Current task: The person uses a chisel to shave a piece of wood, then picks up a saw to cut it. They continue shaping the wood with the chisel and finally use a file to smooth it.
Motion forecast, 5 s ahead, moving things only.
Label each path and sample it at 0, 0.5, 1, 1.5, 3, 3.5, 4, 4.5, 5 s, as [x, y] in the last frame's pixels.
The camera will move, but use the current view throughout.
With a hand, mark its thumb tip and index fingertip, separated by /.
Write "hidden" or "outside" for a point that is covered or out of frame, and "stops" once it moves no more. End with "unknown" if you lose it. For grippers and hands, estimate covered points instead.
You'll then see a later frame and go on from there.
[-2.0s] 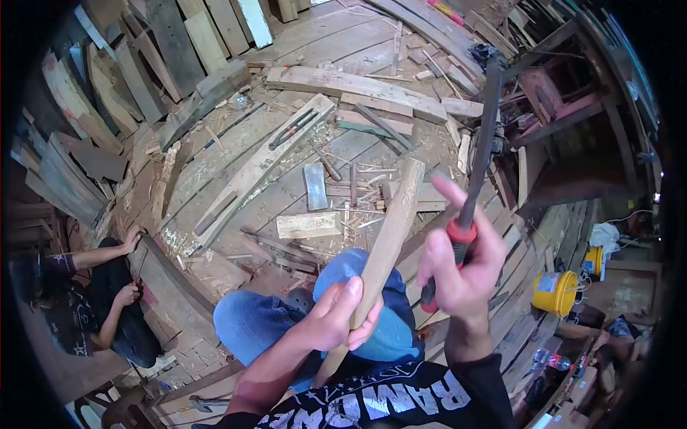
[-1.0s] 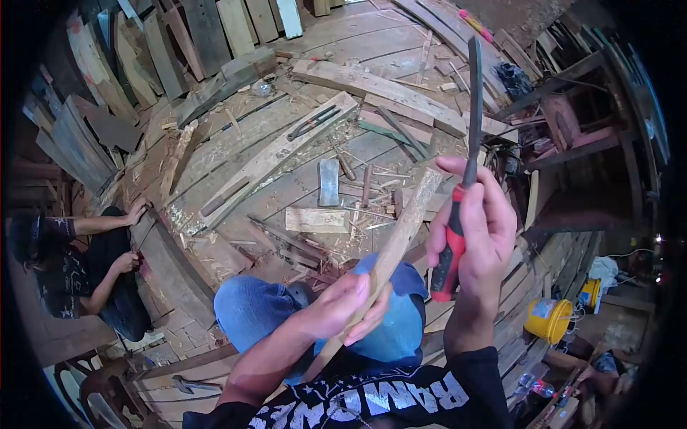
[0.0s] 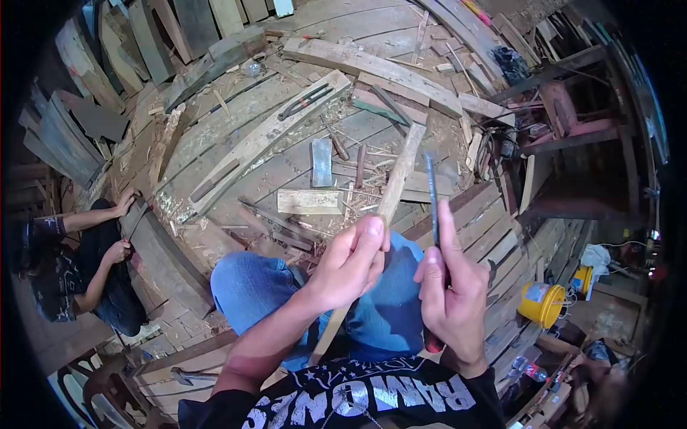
chisel with red and black handle: [437, 241] [419, 245] [418, 229] [415, 219] [412, 214] [420, 205] [426, 241] [422, 240] [416, 240]
left hand: [372, 218]/[386, 249] [372, 212]/[378, 248] [376, 209]/[386, 242] [368, 187]/[386, 228] [376, 190]/[400, 216] [379, 200]/[397, 231] [370, 189]/[379, 236] [364, 185]/[382, 234] [354, 187]/[377, 237]
right hand: [436, 254]/[444, 202] [418, 261]/[425, 209] [405, 251]/[425, 193] [410, 229]/[423, 173] [406, 219]/[423, 171] [412, 204]/[432, 154] [425, 245]/[432, 193] [419, 240]/[428, 190] [415, 245]/[424, 193]

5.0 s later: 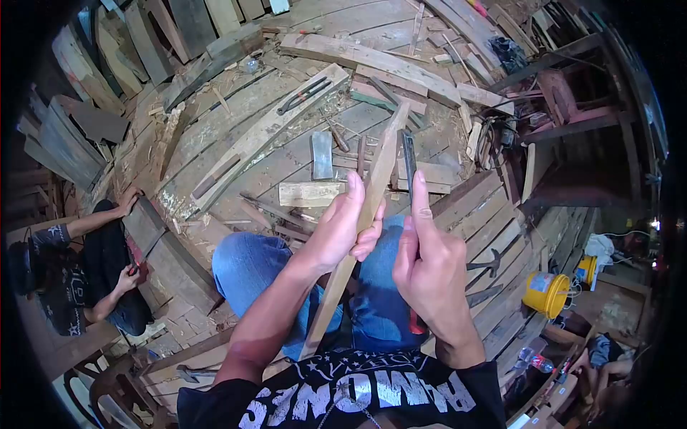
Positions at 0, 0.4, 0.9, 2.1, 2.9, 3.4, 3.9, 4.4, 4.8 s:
long wooden stick: [367, 217] [364, 214] [372, 213] [380, 215] [388, 211] [385, 213] [382, 216] [379, 215] [372, 215]
chisel with red and black handle: [414, 220] [417, 223] [416, 220] [430, 210] [432, 213] [452, 200] [427, 216] [421, 207] [417, 216]
left hand: [351, 169]/[376, 219] [359, 165]/[369, 221] [370, 162]/[384, 216] [387, 182]/[395, 215] [391, 167]/[402, 209] [390, 177]/[397, 214] [387, 176]/[396, 218] [381, 165]/[394, 211] [376, 164]/[389, 208]
right hand: [414, 225]/[420, 172] [416, 233]/[419, 180] [417, 229]/[421, 172] [430, 220]/[436, 165] [428, 222]/[438, 169] [445, 203]/[456, 153] [425, 221]/[433, 169] [405, 214]/[432, 161] [405, 217]/[427, 166]

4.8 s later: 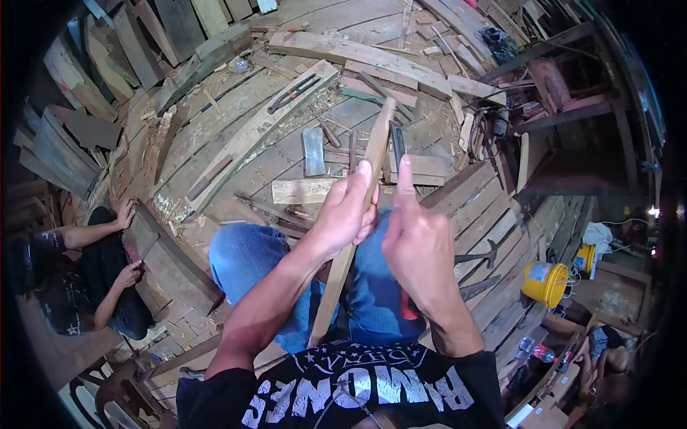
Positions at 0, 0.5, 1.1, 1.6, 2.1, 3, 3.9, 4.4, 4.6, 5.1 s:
long wooden stick: [359, 209] [360, 207] [374, 220] [375, 210] [399, 217] [411, 247] [418, 241] [401, 228] [398, 227] [359, 226]
chisel with red and black handle: [404, 209] [407, 199] [421, 205] [485, 182] [453, 222] [492, 168] [456, 252] [447, 232] [445, 229] [435, 161]
left hand: [360, 158]/[376, 202] [361, 155]/[375, 197] [388, 165]/[396, 203] [381, 167]/[390, 210] [399, 173]/[404, 226] [414, 209]/[411, 261] [431, 222]/[439, 228] [414, 194]/[420, 222] [411, 184]/[418, 216] [374, 173]/[385, 209]
right hand: [392, 210]/[413, 158] [390, 208]/[411, 154] [411, 201]/[430, 156] [487, 165]/[496, 129] [447, 224]/[460, 180] [489, 154]/[516, 110] [444, 260]/[471, 215] [438, 229]/[459, 181] [436, 225]/[460, 177] [431, 139]/[448, 97]

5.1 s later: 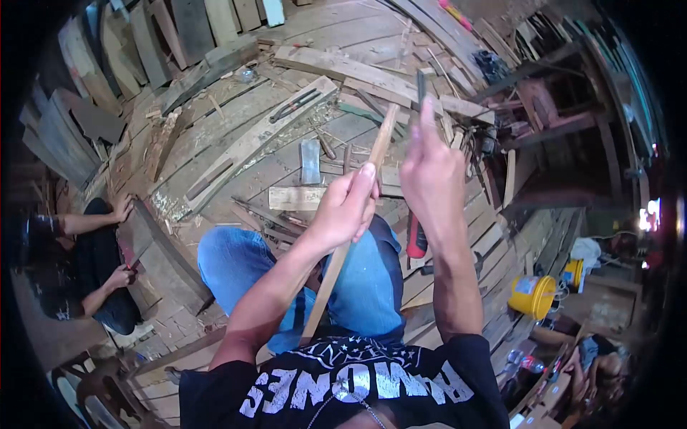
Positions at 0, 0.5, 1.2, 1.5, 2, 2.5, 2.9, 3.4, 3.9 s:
long wooden stick: [354, 212] [323, 206] [330, 199] [334, 206] [337, 207] [340, 201] [338, 196] [332, 209] [318, 241]
chisel with red and black handle: [420, 159] [384, 195] [371, 186] [414, 138] [386, 203] [375, 197] [373, 186] [375, 193] [358, 205]
left hand: [368, 167]/[377, 200] [324, 146]/[341, 187] [338, 151]/[347, 196] [339, 160]/[350, 202] [351, 160]/[360, 187] [351, 160]/[354, 186] [346, 149]/[353, 180] [348, 152]/[352, 180] [339, 170]/[341, 195]
right hand: [416, 141]/[431, 107] [380, 188]/[384, 142] [363, 190]/[373, 135] [411, 122]/[417, 78] [379, 203]/[386, 155] [375, 206]/[374, 154] [371, 193]/[373, 141] [372, 191]/[373, 147] [346, 195]/[348, 175]

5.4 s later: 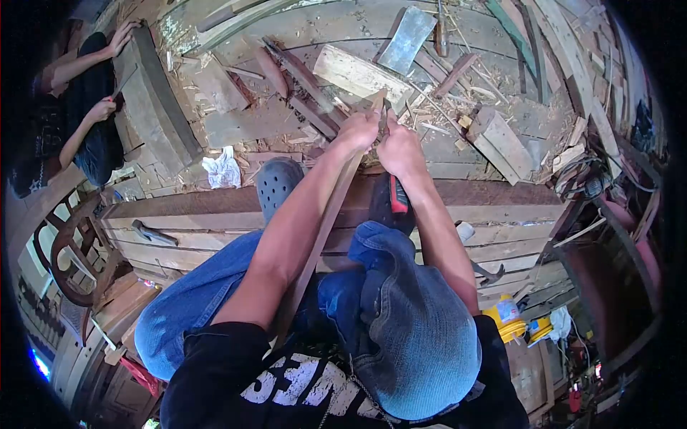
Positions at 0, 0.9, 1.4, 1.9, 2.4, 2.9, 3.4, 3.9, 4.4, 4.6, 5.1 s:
chisel with red and black handle: [393, 159] [394, 156] [395, 151] [394, 160] [398, 148] [394, 156] [391, 147] [392, 157] [396, 143] [399, 148] [396, 153]
left hand: [376, 108]/[373, 134] [379, 109]/[373, 125] [377, 110]/[383, 100] [383, 112]/[390, 128] [371, 112]/[382, 131] [376, 117]/[376, 137] [375, 120]/[376, 132] [374, 119]/[377, 132] [374, 122]/[373, 131] [377, 120]/[377, 129] [382, 122]/[377, 127]
right hand: [382, 135]/[393, 113] [384, 123]/[391, 108] [388, 127]/[386, 131] [382, 137]/[382, 123] [386, 123]/[395, 104] [383, 132]/[392, 113] [378, 122]/[394, 108] [386, 132]/[390, 116] [382, 118]/[390, 105] [383, 124]/[393, 109] [384, 126]/[393, 109]

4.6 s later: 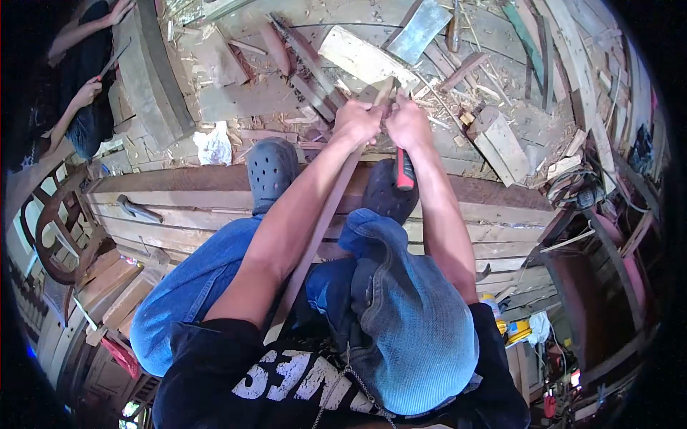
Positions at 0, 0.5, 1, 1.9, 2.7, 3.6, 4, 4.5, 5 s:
left hand: [381, 107]/[379, 116] [386, 109]/[379, 114] [381, 108]/[377, 118] [383, 103]/[377, 107] [389, 104]/[392, 115] [390, 103]/[390, 119] [390, 108]/[383, 124] stops
right hand: [388, 111]/[398, 97] [388, 113]/[398, 98] [396, 98]/[395, 109] [386, 120]/[395, 104] [386, 128]/[400, 103] [391, 127]/[407, 101] [391, 104]/[404, 98] [395, 122]/[403, 110] [398, 111]/[402, 106]

